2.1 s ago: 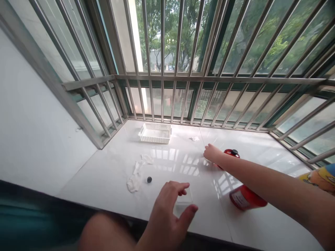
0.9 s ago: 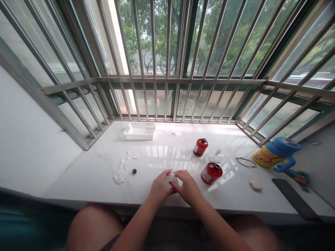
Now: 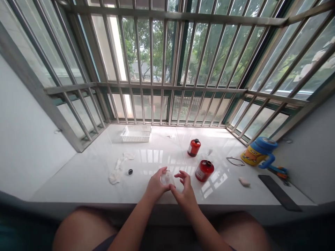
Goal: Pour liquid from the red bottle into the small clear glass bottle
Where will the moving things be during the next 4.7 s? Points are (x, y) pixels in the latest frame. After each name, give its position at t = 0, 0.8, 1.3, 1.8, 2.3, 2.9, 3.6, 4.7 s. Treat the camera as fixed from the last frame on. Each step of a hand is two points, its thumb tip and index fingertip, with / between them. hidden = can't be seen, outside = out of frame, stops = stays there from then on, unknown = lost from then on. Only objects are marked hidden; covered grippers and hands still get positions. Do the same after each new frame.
small black screw cap: (130, 172) (130, 172) (130, 172) (136, 169) (143, 167) (211, 172) (208, 161) (208, 163)
left hand: (173, 187)/(167, 167) (174, 188)/(167, 168) (174, 187)/(167, 168) (146, 181)/(144, 166) (144, 166)/(143, 165) (200, 181)/(198, 177) (211, 173)/(208, 159) (216, 197)/(207, 160)
right hand: (172, 184)/(179, 172) (171, 187)/(177, 176) (170, 189)/(175, 175) (182, 194)/(185, 182) (181, 198)/(178, 186) (210, 177)/(212, 170) (210, 167)/(211, 161) (205, 166)/(210, 159)

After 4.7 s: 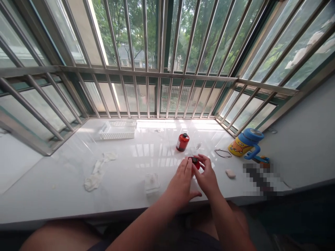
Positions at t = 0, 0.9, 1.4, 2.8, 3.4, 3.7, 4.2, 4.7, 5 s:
small clear square glass bottle: (152, 185) (160, 175) (193, 161) hidden (189, 164) stops
small clear square glass bottle: (197, 147) (197, 147) (197, 147) (166, 154) (157, 169) stops
red bottle with white label: (194, 166) (221, 166) (217, 165) (220, 167) stops
red bottle with white label: (182, 142) (182, 142) (182, 142) (135, 164) (135, 169) (137, 167) stops
small black screw cap: (195, 160) (229, 160) hidden (227, 160) stops
small black screw cap: (185, 135) (185, 135) (185, 135) (134, 156) (133, 163) (134, 161) stops
translucent spray top with tube: (152, 180) (160, 172) (194, 159) hidden (192, 160) (192, 160) (192, 160) (192, 160) (179, 151)
left hand: (203, 197)/(194, 159) (163, 183)/(158, 167) (197, 169)/(192, 154) (142, 163)/(136, 152) (136, 165)/(136, 156) (137, 163)/(138, 157) stops
right hand: (192, 164)/(198, 155) (219, 162)/(231, 155) (213, 155)/(217, 147) (168, 151)/(164, 151) (156, 165)/(160, 158) (156, 165)/(161, 164) (156, 165)/(157, 164) (163, 170)/(166, 159) (189, 165)/(190, 158)

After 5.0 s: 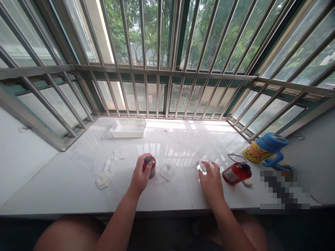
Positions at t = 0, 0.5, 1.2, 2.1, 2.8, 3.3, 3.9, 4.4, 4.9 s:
small clear square glass bottle: (203, 169) (173, 146) (166, 145) stops
small clear square glass bottle: (167, 172) (167, 172) (167, 172) (167, 172) (179, 179) (181, 175) stops
red bottle with white label: (236, 174) (236, 174) (231, 165) (192, 142) stops
small black screw cap: (245, 167) (245, 167) (238, 160) (195, 135) stops
translucent spray top with tube: (192, 154) (174, 141) (166, 139) stops
translucent spray top with tube: (169, 168) (169, 168) (169, 168) (169, 168) (181, 174) stops
right hand: (202, 169)/(203, 162) (174, 153)/(171, 142) (225, 161)/(241, 156) (183, 166)/(178, 160) (179, 173)/(182, 173) (176, 176)/(183, 168) (176, 177)/(184, 168) (176, 178)/(183, 166) (176, 179)/(181, 168)

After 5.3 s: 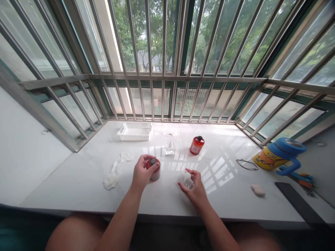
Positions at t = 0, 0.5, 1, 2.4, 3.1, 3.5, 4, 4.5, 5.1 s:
small clear square glass bottle: (186, 181) (186, 181) (185, 181) (189, 182) (186, 181) (185, 181) (174, 182) stops
small black screw cap: (153, 162) (152, 161) (141, 169) (132, 179) stops
translucent spray top with tube: (188, 178) (187, 178) (187, 178) (188, 172) (156, 190) (141, 184) stops
crumpled white tissue: (115, 167) (115, 167) (115, 167) (115, 167) (115, 167) (115, 167) (117, 165) (165, 187) (193, 206)
left hand: (158, 163)/(152, 157) (157, 162)/(153, 160) (147, 171)/(143, 166) (191, 175)/(188, 170) (152, 196)/(159, 187) (140, 194)/(149, 182) (123, 169)/(123, 169) (154, 199)/(160, 189) (176, 212)/(181, 206)
right hand: (180, 183)/(188, 173) (180, 183)/(187, 174) (180, 182)/(187, 172) (180, 183)/(191, 169) (180, 183)/(190, 170) (180, 183)/(190, 171) (166, 190)/(179, 168) (186, 201)/(185, 185) (200, 200)/(197, 201)

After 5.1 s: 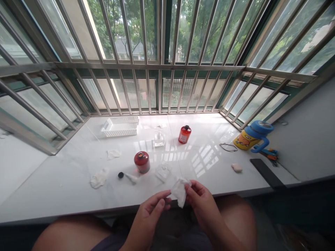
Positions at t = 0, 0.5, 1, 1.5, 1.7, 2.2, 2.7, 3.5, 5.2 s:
small clear square glass bottle: (163, 173) (163, 173) (163, 173) (163, 173) (163, 173) (163, 173) (163, 173) (128, 180) (156, 177)
crumpled white tissue: (180, 190) (208, 166) (199, 169) (183, 176) (182, 185) (188, 155) (194, 165) hidden (157, 215)
left hand: (164, 198)/(170, 193) (158, 195)/(164, 201) (155, 193)/(160, 198) (154, 190)/(159, 197) (153, 189)/(158, 196) (152, 188)/(156, 194) (169, 180)/(162, 163) (130, 186)/(116, 170) (157, 184)/(149, 166)
right hand: (187, 184)/(184, 185) (211, 171)/(206, 165) (204, 172)/(199, 166) (191, 187)/(180, 179) (191, 190)/(181, 183) (193, 161)/(187, 156) (200, 169)/(193, 163) unknown

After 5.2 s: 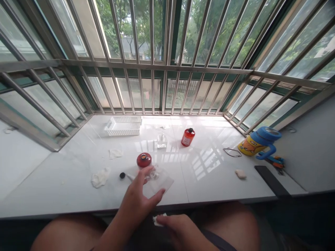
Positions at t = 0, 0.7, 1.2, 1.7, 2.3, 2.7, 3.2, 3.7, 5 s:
small clear square glass bottle: (159, 181) (176, 168) (175, 168) (175, 168) (175, 168) (175, 168) (175, 168) (170, 174) (162, 187)
red bottle with white label: (144, 162) (144, 162) (144, 162) (144, 162) (145, 163) (174, 184) (204, 184) (196, 177) (182, 174)
crumpled white tissue: (158, 220) (185, 200) (141, 188) (89, 169) (93, 168) stops
left hand: (160, 189)/(153, 169) (177, 176)/(176, 163) (138, 185)/(137, 187) (90, 164)/(87, 162) (154, 167)/(145, 154) (186, 199)/(174, 170) (182, 183)/(172, 158) (175, 183)/(166, 166) (169, 195)/(162, 174)
right hand: (162, 230)/(153, 221) (191, 194)/(185, 191) (170, 201)/(166, 190) (179, 192)/(174, 188) (172, 205)/(167, 201) (171, 201)/(184, 176) (192, 186)/(208, 176) (191, 181)/(198, 168) (189, 175)/(181, 164)

